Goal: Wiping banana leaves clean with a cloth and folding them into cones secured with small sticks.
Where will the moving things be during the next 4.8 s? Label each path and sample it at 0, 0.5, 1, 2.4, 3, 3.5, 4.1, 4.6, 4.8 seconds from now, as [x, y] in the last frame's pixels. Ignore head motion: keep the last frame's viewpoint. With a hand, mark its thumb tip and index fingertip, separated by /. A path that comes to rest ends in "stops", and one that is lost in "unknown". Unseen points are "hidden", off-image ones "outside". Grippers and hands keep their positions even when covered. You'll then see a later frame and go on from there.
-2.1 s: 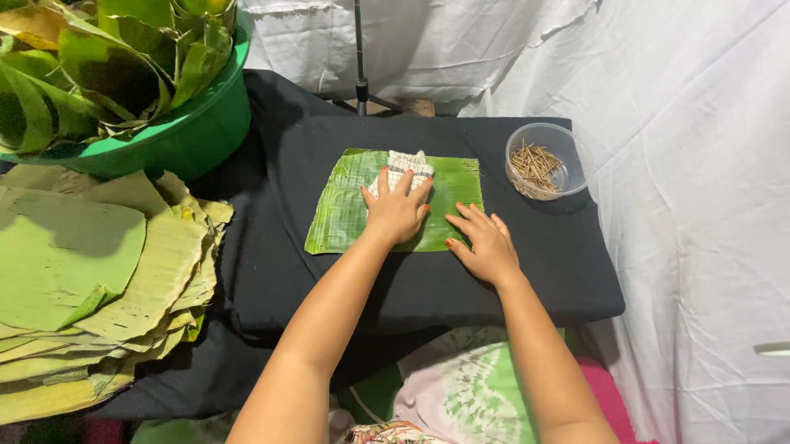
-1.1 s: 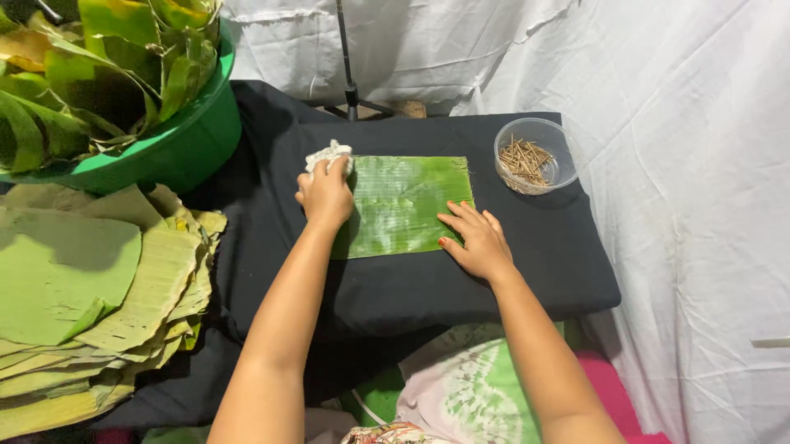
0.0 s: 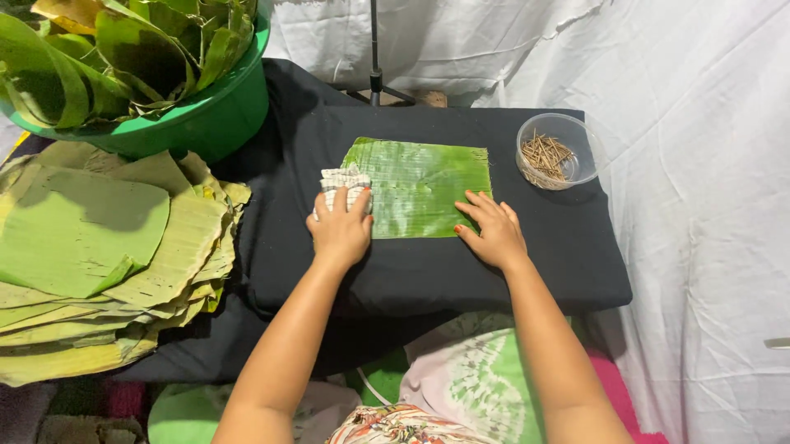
white checkered cloth: [344, 189] [397, 178] [396, 171] [399, 148] [327, 156] [411, 197] [403, 209] [436, 193] [471, 192]
left hand: [370, 219]/[367, 192] [410, 208]/[414, 183] [417, 200]/[416, 172] [416, 176]/[415, 149] [352, 170]/[345, 149] [430, 219]/[423, 190] [356, 222]/[351, 198] [351, 222]/[347, 199] [349, 222]/[347, 200]
right hand: [458, 228]/[459, 204] [459, 230]/[460, 205] [459, 231]/[460, 207] [459, 232]/[460, 207] [461, 231]/[462, 205] [460, 232]/[461, 207] [398, 222]/[403, 199] [413, 221]/[419, 193] [452, 220]/[455, 195]

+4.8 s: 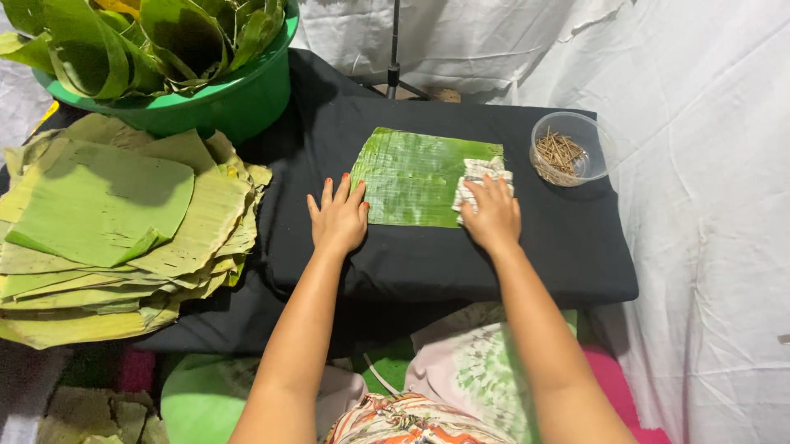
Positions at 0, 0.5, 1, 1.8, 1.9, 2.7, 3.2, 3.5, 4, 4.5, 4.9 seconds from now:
white checkered cloth: [484, 179] [448, 157] [447, 160] [405, 153] [413, 147] [477, 131] [437, 178] [488, 178] [571, 214] [584, 233] [577, 230]
left hand: [364, 203]/[362, 182] [365, 206]/[363, 185] [364, 206]/[362, 184] [365, 206]/[361, 186] [366, 206]/[361, 184] [366, 207]/[361, 184] [365, 204]/[361, 184] [366, 206]/[362, 184] [367, 232]/[374, 206] [364, 212]/[373, 199] [363, 211]/[372, 200]
right hand: [464, 205]/[467, 182] [440, 190]/[435, 170] [428, 187]/[434, 161] [388, 186]/[391, 155] [392, 179]/[399, 149] [467, 158]/[469, 139] [421, 207]/[424, 180] [473, 208]/[475, 186] [563, 236]/[561, 217] [528, 238]/[533, 203] [496, 226]/[499, 200]

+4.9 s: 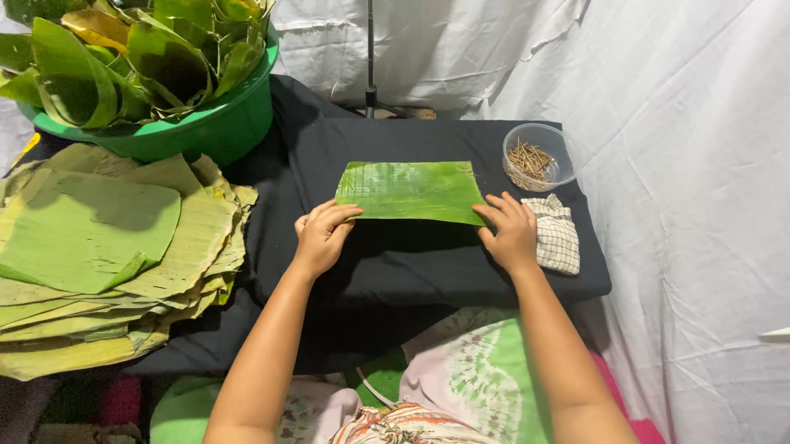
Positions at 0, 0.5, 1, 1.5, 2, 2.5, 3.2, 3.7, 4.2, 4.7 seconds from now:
green banana leaf: [410, 192] [409, 203] [419, 181] [416, 199] [413, 198] [416, 196] [409, 179] [413, 176] [416, 203] [426, 204]
left hand: [352, 224]/[359, 213] [341, 236]/[339, 209] [352, 210]/[357, 210] [353, 211]/[350, 198] [341, 203]/[351, 199] [327, 185]/[326, 180] [358, 190]/[355, 164] [364, 182]/[362, 153] [377, 190]/[399, 168] [394, 205]/[416, 191]
right hand: [479, 230]/[479, 205] [494, 210]/[488, 200] [504, 149]/[501, 145] [471, 170]/[474, 156] [475, 170]/[470, 156] [480, 168]/[471, 155] [478, 169]/[470, 160] [478, 175]/[468, 165] [472, 171]/[458, 161] [440, 195]/[429, 186]

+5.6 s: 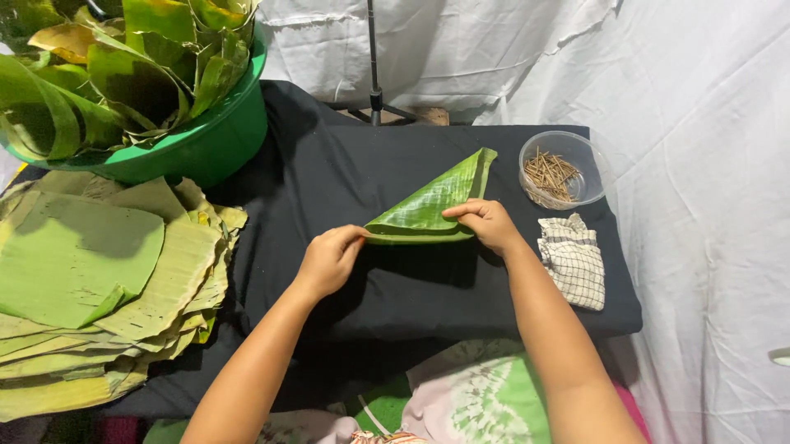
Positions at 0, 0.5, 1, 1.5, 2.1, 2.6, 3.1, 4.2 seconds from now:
green banana leaf: [437, 207] [425, 203] [425, 202] [445, 206] [445, 217] [445, 224] [443, 195] [399, 161]
left hand: [361, 240]/[366, 233] [352, 214]/[355, 214] [433, 265]/[448, 241] [435, 243]/[436, 185] [428, 249]/[439, 223] [426, 252]/[443, 238] [431, 226]/[427, 228] [440, 189]/[432, 180]
right hand: [459, 218]/[448, 213] [451, 225]/[451, 220] [454, 215]/[450, 214] [456, 220]/[454, 218] [467, 228]/[469, 228] [474, 221]/[479, 228] [485, 204]/[483, 193] [451, 208]/[451, 207]

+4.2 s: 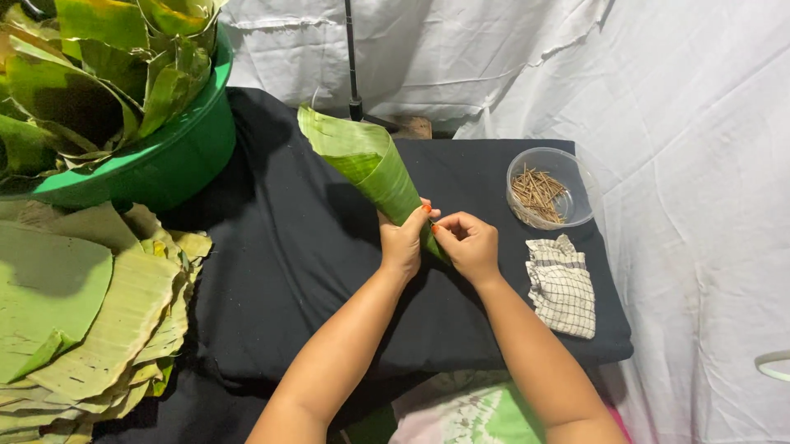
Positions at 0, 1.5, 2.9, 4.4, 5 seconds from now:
green banana leaf: [380, 176] [362, 175] [478, 146] stops
left hand: [425, 208]/[416, 198] [397, 194]/[403, 190] [489, 195]/[489, 178] [496, 191]/[488, 170] [494, 191]/[487, 171]
right hand: [436, 228]/[436, 227] [417, 245]/[413, 238] [602, 213]/[605, 213] [572, 186]/[562, 179] [547, 189]/[558, 178]

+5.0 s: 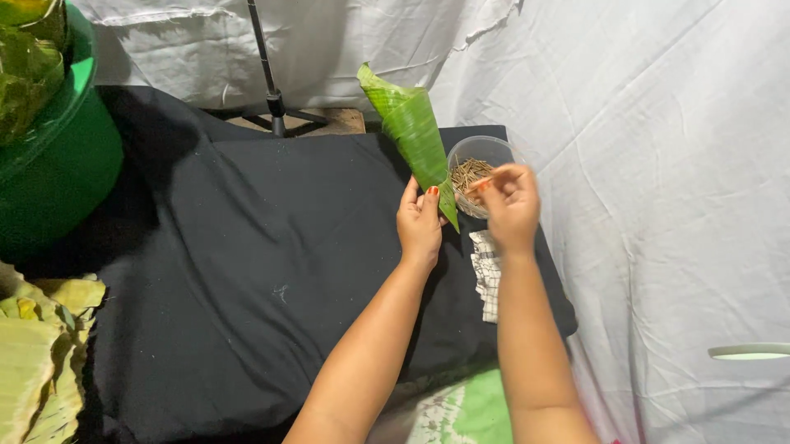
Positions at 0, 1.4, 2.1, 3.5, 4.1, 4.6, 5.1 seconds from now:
green banana leaf: [413, 138] [441, 141] [454, 130] [483, 138] [494, 149] [504, 166] [413, 174]
small wooden stick: [478, 184] [459, 195] [462, 194] [463, 209] [465, 228] [466, 238] [370, 262]
left hand: [433, 188]/[424, 166] [434, 187]/[429, 165] [440, 192]/[440, 162] [437, 201]/[448, 170] [461, 232]/[458, 192] [461, 247]/[460, 220] [365, 273]/[372, 239]
right hand: [486, 183]/[495, 172] [475, 194]/[484, 193] [480, 197]/[492, 195] [473, 192]/[488, 173] [532, 179]/[503, 153] [552, 172]/[502, 146] [463, 165]/[412, 142]

